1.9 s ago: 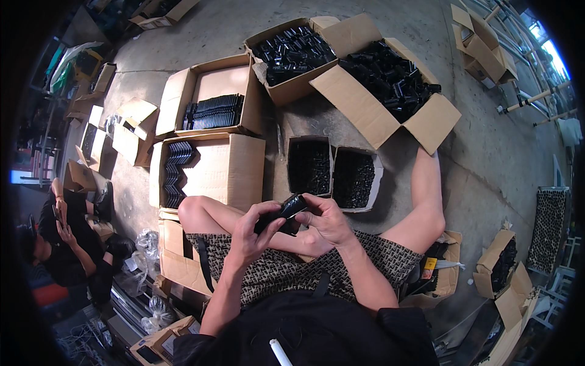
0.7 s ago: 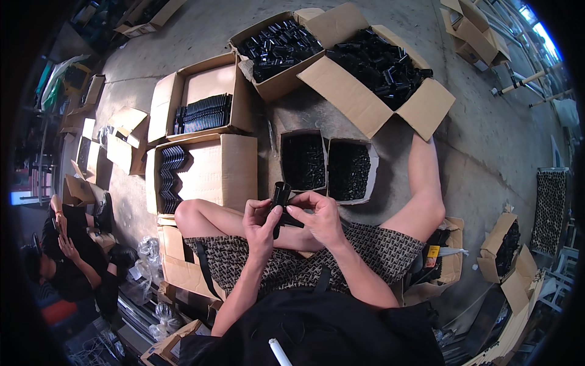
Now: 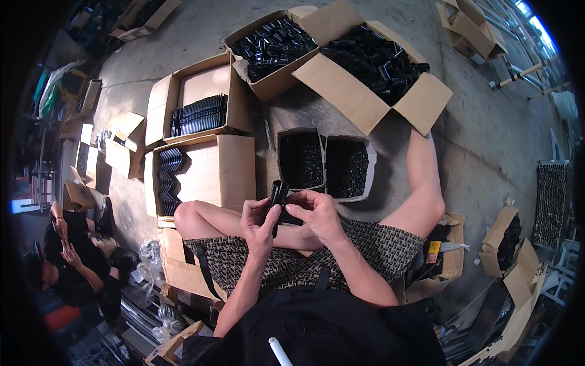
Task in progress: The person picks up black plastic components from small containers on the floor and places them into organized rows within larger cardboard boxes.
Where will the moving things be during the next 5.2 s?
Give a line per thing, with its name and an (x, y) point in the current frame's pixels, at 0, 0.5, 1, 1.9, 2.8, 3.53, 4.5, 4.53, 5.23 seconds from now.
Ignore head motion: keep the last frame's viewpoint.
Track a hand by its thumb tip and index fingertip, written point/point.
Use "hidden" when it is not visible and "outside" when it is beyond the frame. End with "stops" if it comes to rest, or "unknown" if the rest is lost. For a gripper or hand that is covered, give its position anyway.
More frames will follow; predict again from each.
left hand: (276, 209)/(268, 204) (276, 206)/(268, 202) (275, 205)/(267, 202) (278, 206)/(271, 202) (279, 204)/(271, 200) (285, 202)/(277, 200) (204, 183)/(199, 175) (193, 183)/(189, 177) (182, 184)/(177, 184)
right hand: (289, 207)/(288, 200) (288, 206)/(287, 201) (287, 203)/(287, 198) (291, 205)/(290, 202) (292, 202)/(290, 196) (296, 200)/(293, 196) (365, 95)/(358, 94) (355, 110)/(350, 109) (322, 184)/(321, 180)

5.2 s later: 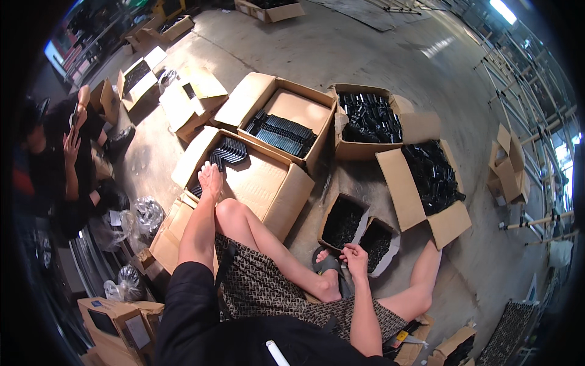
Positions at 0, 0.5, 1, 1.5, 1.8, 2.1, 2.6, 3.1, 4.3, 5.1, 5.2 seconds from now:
black angled clamp pieces: (217, 162) (238, 165) (319, 253) (312, 243) (315, 244) (310, 244) (313, 248) (318, 243) (324, 249) (318, 259) (319, 258)
left hand: (219, 174)/(215, 171) (245, 173)/(239, 172) (317, 245)/(316, 248) (314, 243)/(317, 237) (315, 241)/(317, 240) (314, 244)/(313, 245) (313, 252)/(312, 245) (315, 251)/(318, 238) (315, 255)/(327, 237) (312, 261)/(311, 258) (314, 259)/(313, 258)
right hand: (344, 249)/(344, 246) (329, 245)/(327, 243) (326, 246)/(321, 250) (328, 240)/(328, 250) (329, 246)/(329, 241) (321, 255)/(319, 248) (335, 228)/(335, 227) (340, 242)/(339, 242) (326, 260)/(332, 245) (324, 260)/(324, 249) (329, 256)/(330, 246)

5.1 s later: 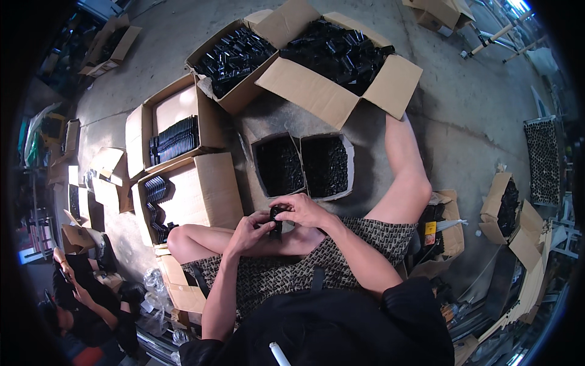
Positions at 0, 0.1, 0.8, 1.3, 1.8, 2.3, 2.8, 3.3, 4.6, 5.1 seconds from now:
black angled clamp pieces: (276, 220) (276, 218) (274, 209) (278, 205) stops
left hand: (273, 224)/(273, 220) (272, 222)/(275, 220) (271, 212)/(272, 215) (276, 209)/(273, 207) (274, 207)/(267, 205) stops
right hand: (278, 218)/(273, 206) (280, 211)/(276, 200) (323, 184)/(324, 179) (292, 200)/(286, 193) (285, 203)/(284, 198) (281, 201)/(285, 198) stops

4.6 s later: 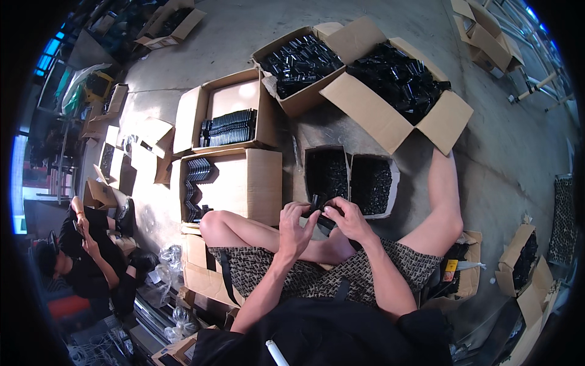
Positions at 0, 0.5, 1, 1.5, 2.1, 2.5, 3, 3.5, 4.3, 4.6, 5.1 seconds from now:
black flat clamp plate: hidden hidden hidden hidden (255, 122) (252, 128) (251, 131) (242, 142) (314, 211) (317, 209) (314, 206)
right hand: (327, 210)/(328, 209) (326, 208)/(327, 208) (325, 208)/(326, 209) (321, 217)/(323, 211) (329, 212)/(331, 215) (323, 211)/(326, 213) (324, 211)/(329, 214) (324, 207)/(327, 214) (330, 203)/(325, 212) (329, 195)/(324, 209) (335, 183)/(338, 183)

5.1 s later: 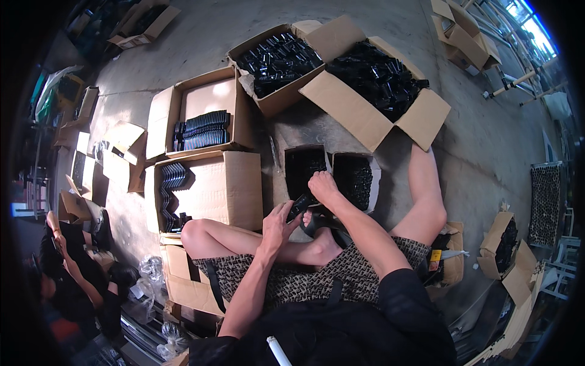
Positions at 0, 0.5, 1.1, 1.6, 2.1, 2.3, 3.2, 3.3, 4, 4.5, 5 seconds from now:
black flat clamp plate: (296, 208) (294, 211) (305, 201) (298, 194) (303, 197) (301, 197) (296, 209) (298, 209) (298, 202) stops
left hand: (300, 216)/(293, 202) (300, 218)/(294, 204) (310, 209)/(302, 196) (300, 202)/(295, 192) (303, 205)/(300, 194) (302, 206)/(298, 195) (294, 203)/(292, 203) stops
right hand: (314, 183)/(317, 183) (301, 208)/(301, 208) (317, 205)/(309, 200) (312, 205)/(306, 198) (310, 207)/(305, 200) (306, 208)/(301, 200) (350, 195)/(350, 196) (348, 196)/(351, 195) (306, 205)/(308, 202) stops

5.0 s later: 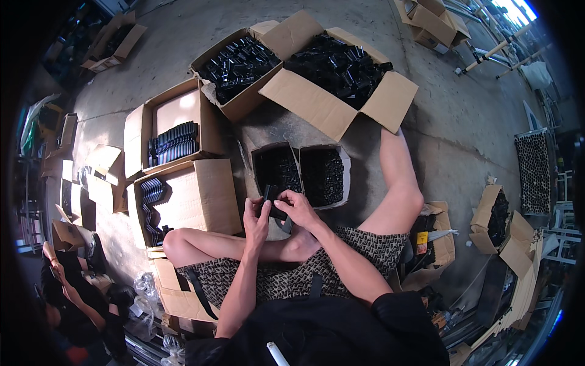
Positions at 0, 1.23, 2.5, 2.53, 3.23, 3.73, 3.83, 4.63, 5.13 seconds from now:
black angled clamp pieces: (273, 205) (271, 207) (256, 196) (255, 196) (268, 205) (270, 200) (269, 199) (272, 205) (265, 209)
black flat clamp plate: (268, 200) (267, 204) (254, 196) (254, 196) (266, 204) (260, 198) (259, 198) (268, 203) (261, 206)
left hand: (268, 202)/(263, 202) (268, 205)/(263, 202) (258, 205)/(247, 195) (258, 204)/(247, 194) (273, 209)/(264, 194) (262, 204)/(257, 194) (259, 203)/(255, 194) (268, 210)/(263, 202) (259, 201)/(257, 201)
right hand: (275, 200)/(277, 203) (273, 204)/(275, 209) (284, 178)/(287, 174) (282, 180)/(285, 176) (266, 198)/(274, 197) (279, 202)/(273, 196) (273, 205)/(268, 196) (272, 208)/(273, 209) (319, 191)/(322, 183)

